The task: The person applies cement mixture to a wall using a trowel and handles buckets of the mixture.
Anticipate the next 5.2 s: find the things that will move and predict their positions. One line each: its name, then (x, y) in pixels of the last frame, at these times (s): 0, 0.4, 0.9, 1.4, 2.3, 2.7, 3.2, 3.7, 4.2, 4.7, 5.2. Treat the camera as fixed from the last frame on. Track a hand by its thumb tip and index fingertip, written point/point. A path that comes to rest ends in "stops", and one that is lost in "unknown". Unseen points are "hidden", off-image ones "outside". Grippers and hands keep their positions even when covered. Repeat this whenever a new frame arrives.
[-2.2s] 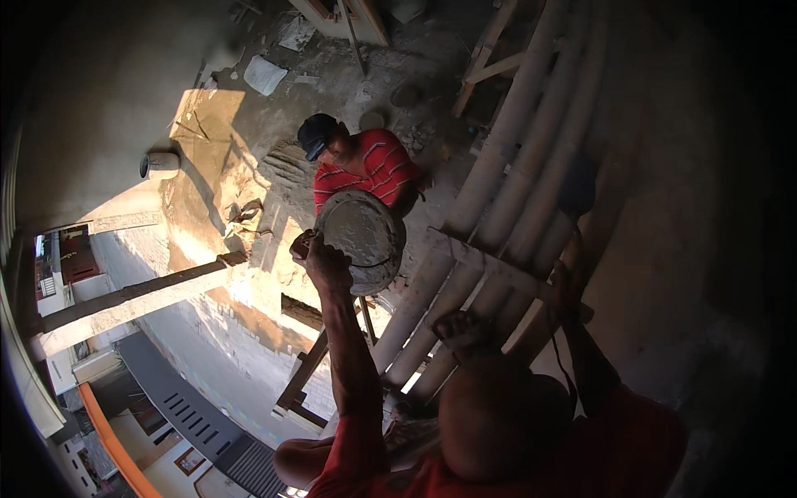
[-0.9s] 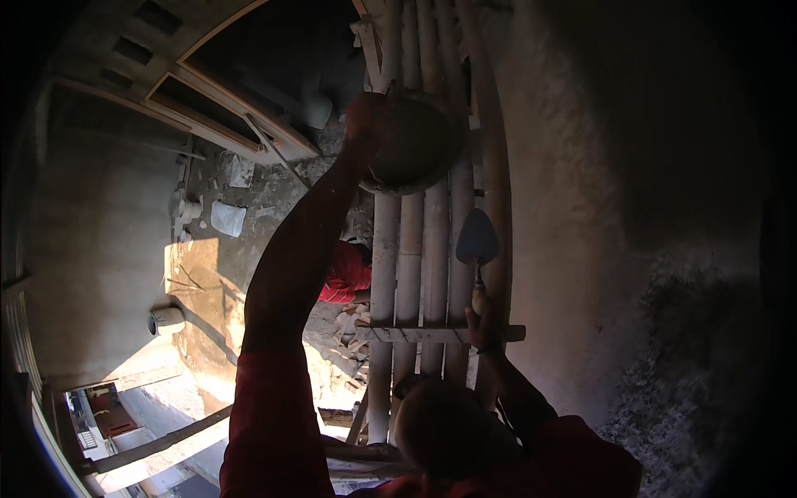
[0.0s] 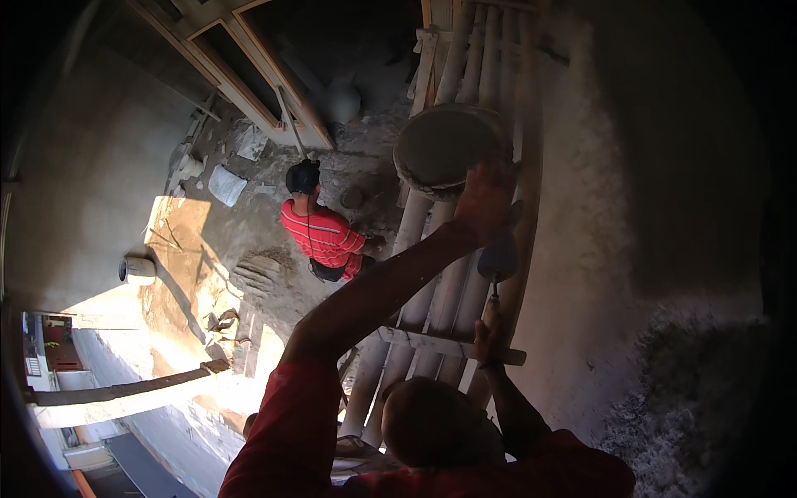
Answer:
steel trowel with wooden handle: (497, 268) (493, 266) (497, 255) (484, 249) (484, 257) (487, 253) (491, 258) (497, 261) (494, 263) stops
bucket of cement mixture: (354, 213) (354, 213) (354, 213) (354, 213) (354, 213) (354, 213) (354, 213) (368, 282) (350, 302) (321, 372) (308, 442)
left hand: (518, 203)/(515, 163) (335, 335)/(320, 331) (353, 386)/(348, 388) (355, 386)/(352, 387) (357, 387)/(353, 388) (356, 385)/(352, 387) (340, 299)/(342, 295) (340, 275)/(343, 274) (333, 311)/(320, 306) (276, 382)/(282, 383) (260, 461)/(267, 457)
right hand: (476, 322)/(493, 310) (480, 323)/(491, 311) (490, 314)/(498, 306) (480, 313)/(487, 294) (475, 319)/(488, 299) (475, 325)/(492, 304) (489, 316)/(499, 301) (491, 323)/(505, 311) (487, 321)/(503, 306) (482, 313)/(495, 298) (470, 297)/(482, 282)

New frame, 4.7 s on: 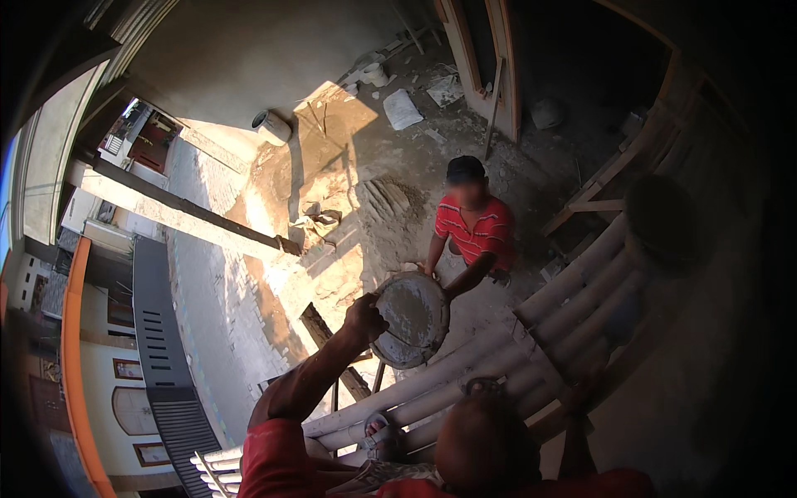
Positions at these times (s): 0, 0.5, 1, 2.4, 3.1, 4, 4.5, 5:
steel trowel with wooden handle: (619, 330) (628, 335) (640, 341) outside outside hidden hidden hidden
bucket of cement mixture: (408, 320) (327, 376) (291, 366) (215, 473) outside outside (627, 434) (627, 358)
left hand: (379, 302)/(383, 306) (312, 365)/(320, 365) (301, 393)/(303, 400) outside/(235, 475) outside outside (587, 470)/(617, 462) (631, 397)/(630, 379)
right hand: (587, 371)/(601, 367) (589, 351)/(603, 346) (615, 388)/(615, 391) unknown

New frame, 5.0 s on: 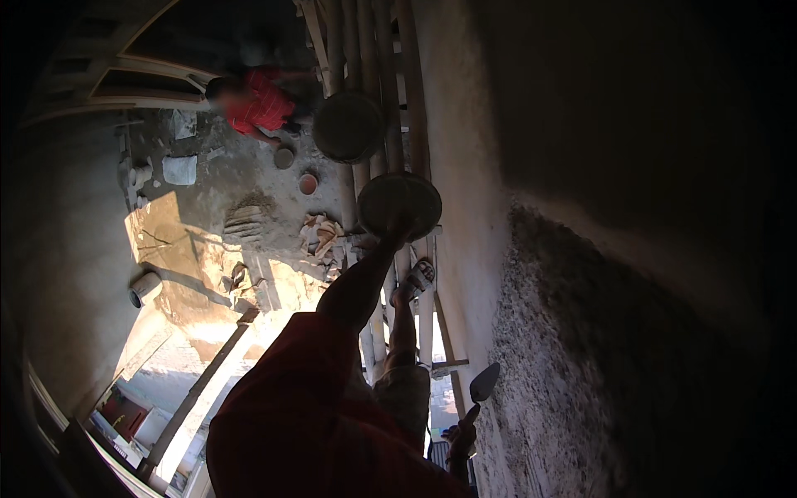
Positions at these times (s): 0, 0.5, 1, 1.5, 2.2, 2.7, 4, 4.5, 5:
steel trowel with wooden handle: (482, 391) (495, 381) (492, 367) (492, 350) (499, 352) (504, 350) (484, 350) stops
left hand: (417, 220)/(414, 209) (414, 216)/(414, 212) (415, 226)/(416, 222) (405, 219)/(393, 200) (350, 284)/(347, 292) (322, 357)/(312, 344) (323, 383)/(322, 375) (323, 382)/(321, 373) (331, 383)/(331, 374)
right hand: (460, 423)/(470, 415) (476, 413)/(470, 417) (472, 405)/(469, 408) (472, 388)/(472, 391) (489, 386)/(483, 383) (497, 382)/(493, 381) (487, 379)/(484, 379) stops

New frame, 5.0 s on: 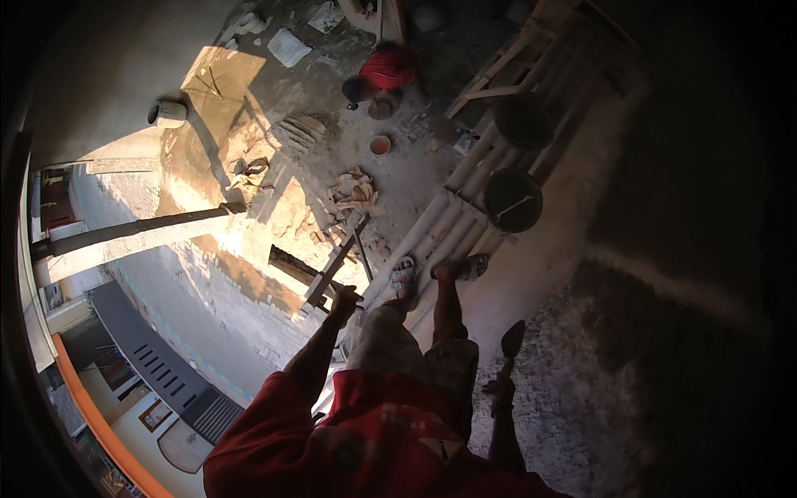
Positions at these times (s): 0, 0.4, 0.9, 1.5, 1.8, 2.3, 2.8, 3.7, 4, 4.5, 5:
steel trowel with wooden handle: (512, 347) (516, 338) (520, 329) (523, 317) (523, 311) (521, 284) (535, 249) (519, 290) (529, 289) (535, 281) (538, 237)
bucket of cement mixture: (381, 108) (381, 108) (381, 108) (381, 108) (381, 108) (381, 108) (381, 108) (373, 213) (372, 223) (391, 266) (400, 275)
left hand: (357, 294)/(358, 287) (359, 292)/(359, 286) (362, 293)/(362, 301) (353, 296)/(356, 298) (344, 303)/(347, 304) (362, 294)/(367, 297) (391, 264)/(392, 266) (373, 205)/(375, 210) (366, 224)/(374, 232) (390, 261)/(402, 266) (399, 276)/(413, 278)
right hand: (502, 375)/(498, 375) (508, 366)/(504, 368) (515, 352)/(508, 361) (517, 348)/(515, 352) (517, 343)/(515, 348) (528, 314)/(528, 324) (550, 281)/(551, 291) (527, 315)/(531, 322) (536, 317)/(537, 327) (548, 309)/(550, 314) (558, 267)/(560, 271)

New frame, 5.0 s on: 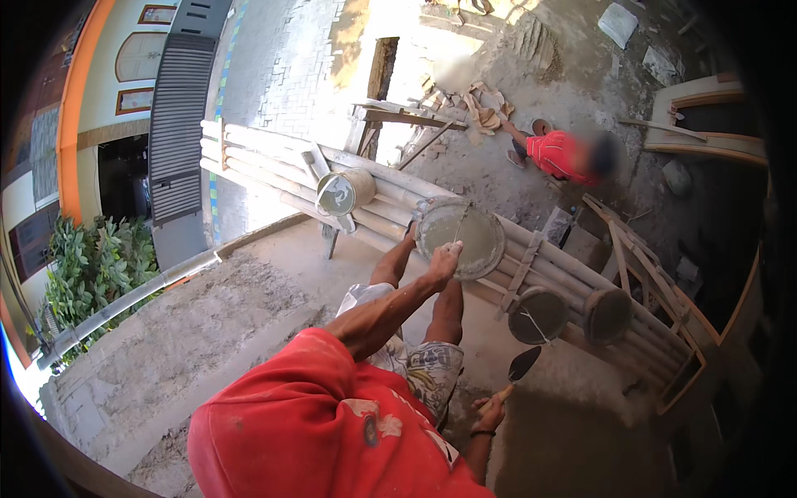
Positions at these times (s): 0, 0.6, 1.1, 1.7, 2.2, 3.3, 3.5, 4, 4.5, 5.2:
steel trowel with wooden handle: (521, 370) (493, 380) (439, 383) (391, 361) (396, 375) (405, 348) (406, 346) (421, 357) (412, 365) (451, 369)
bucket of cement mixture: (460, 240) (523, 272) (523, 305) (529, 360) (536, 405) (575, 425) (593, 436) (630, 389) (637, 349) (639, 343)
left hand: (459, 242)/(459, 255) (448, 228)/(445, 242) (463, 232)/(447, 243) (485, 287)/(478, 282) (488, 342)/(502, 339) (553, 399)/(550, 394) (581, 413)/(579, 411) (632, 384)/(631, 384) (645, 349)/(643, 348) (627, 360)/(626, 352)
right hand: (497, 396)/(493, 397) (466, 401)/(457, 402) (411, 392)/(403, 391) (364, 366)/(361, 362) (371, 373)/(367, 369) (388, 342)/(386, 336) (392, 340)/(389, 334) (408, 356)/(406, 353) (406, 366)/(403, 363) (440, 375)/(433, 369)

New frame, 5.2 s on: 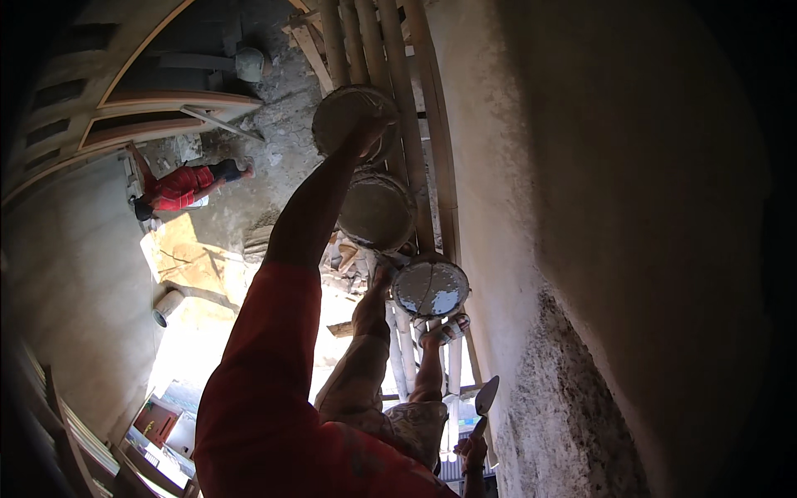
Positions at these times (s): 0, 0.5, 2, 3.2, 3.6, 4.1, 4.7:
steel trowel with wooden handle: (486, 403) (483, 403) (502, 426) (467, 451) (464, 453) (447, 462) (450, 464)
left hand: (388, 122)/(386, 123) (408, 273)/(406, 261) (452, 380)/(448, 366) (395, 371)/(390, 369) (397, 371)/(393, 358) (404, 366)/(399, 353) (395, 370)/(391, 359)
right hand: (473, 435)/(469, 438) (468, 436)/(462, 438) (489, 448)/(487, 448) (449, 468)/(447, 466) (445, 468)/(442, 467) (428, 475)/(424, 476) (433, 474)/(429, 476)

